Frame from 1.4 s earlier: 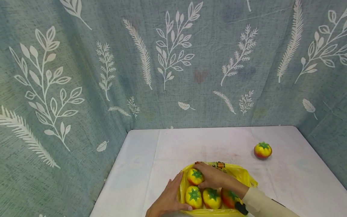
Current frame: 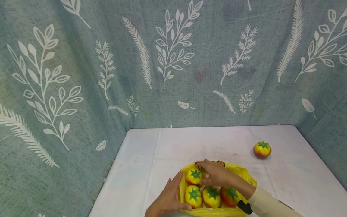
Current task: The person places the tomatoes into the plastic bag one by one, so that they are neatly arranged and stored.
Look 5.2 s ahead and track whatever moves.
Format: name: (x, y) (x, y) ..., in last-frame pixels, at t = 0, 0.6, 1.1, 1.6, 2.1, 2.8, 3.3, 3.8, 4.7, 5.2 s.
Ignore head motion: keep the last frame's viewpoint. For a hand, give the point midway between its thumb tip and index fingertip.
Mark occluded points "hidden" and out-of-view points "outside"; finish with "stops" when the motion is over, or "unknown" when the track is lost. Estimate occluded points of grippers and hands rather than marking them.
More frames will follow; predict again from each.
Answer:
right hand: (191, 174) (198, 164) (215, 157) (234, 153) (248, 148) (260, 145) (261, 147) (260, 149) (259, 149) (257, 148)

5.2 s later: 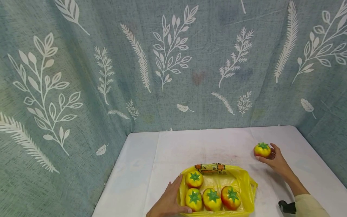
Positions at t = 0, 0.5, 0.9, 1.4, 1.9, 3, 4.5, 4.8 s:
yellow-red tomato with green top: (262, 151) (262, 151) (262, 151) (263, 150) (262, 151) (252, 150) (235, 153) (233, 155)
right hand: (257, 149) (257, 148) (257, 146) (255, 147) (254, 147) (242, 147) (225, 152) (223, 153)

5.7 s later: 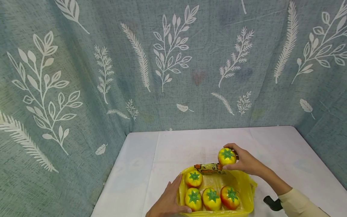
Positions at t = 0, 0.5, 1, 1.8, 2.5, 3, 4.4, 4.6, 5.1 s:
yellow-red tomato with green top: (227, 157) (225, 159) (221, 162) (218, 165) (214, 170) (213, 173) (210, 176) stops
right hand: (216, 156) (214, 158) (211, 161) (207, 165) (203, 170) (202, 172) (198, 175) stops

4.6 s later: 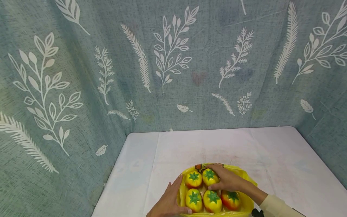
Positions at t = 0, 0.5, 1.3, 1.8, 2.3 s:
right hand: (199, 175) (199, 177) (200, 175) (207, 173) unknown

